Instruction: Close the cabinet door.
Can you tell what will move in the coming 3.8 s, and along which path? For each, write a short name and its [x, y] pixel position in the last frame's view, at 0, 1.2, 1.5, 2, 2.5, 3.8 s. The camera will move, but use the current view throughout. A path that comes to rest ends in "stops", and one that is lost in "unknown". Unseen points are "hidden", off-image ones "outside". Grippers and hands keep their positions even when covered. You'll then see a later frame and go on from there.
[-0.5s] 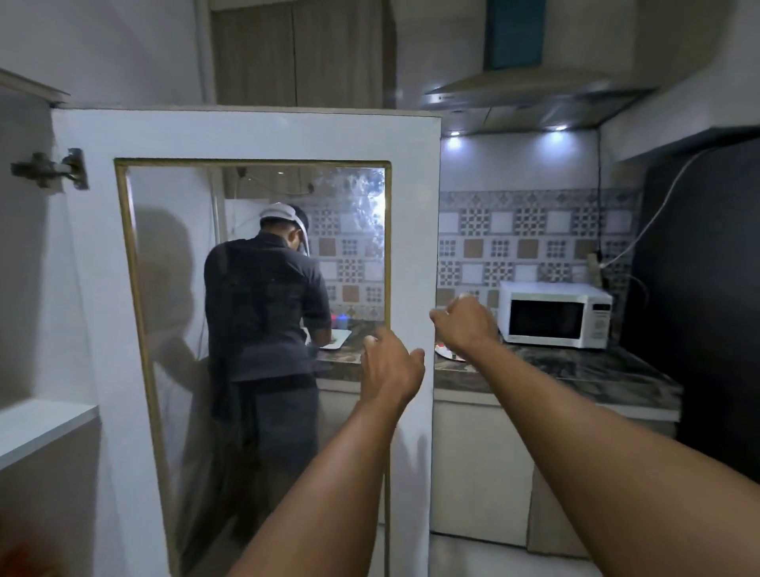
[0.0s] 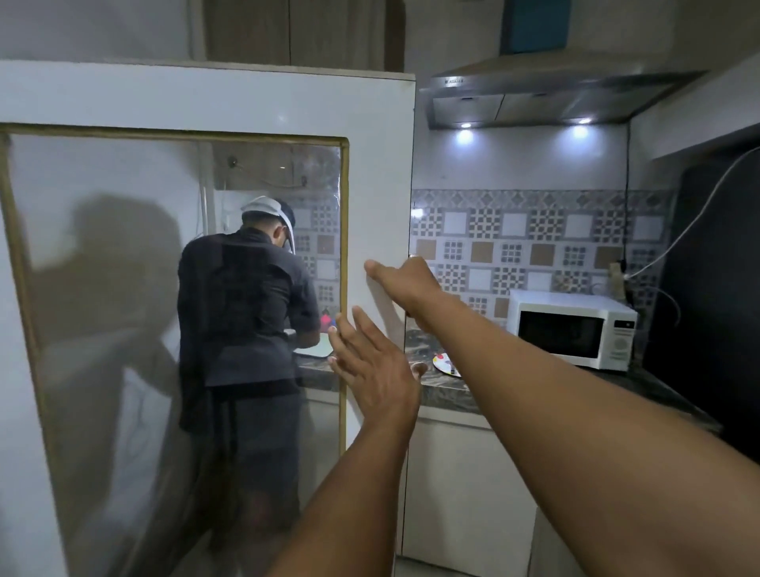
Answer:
wood-framed glass cabinet door: [196, 357] outside hidden hidden outside hidden

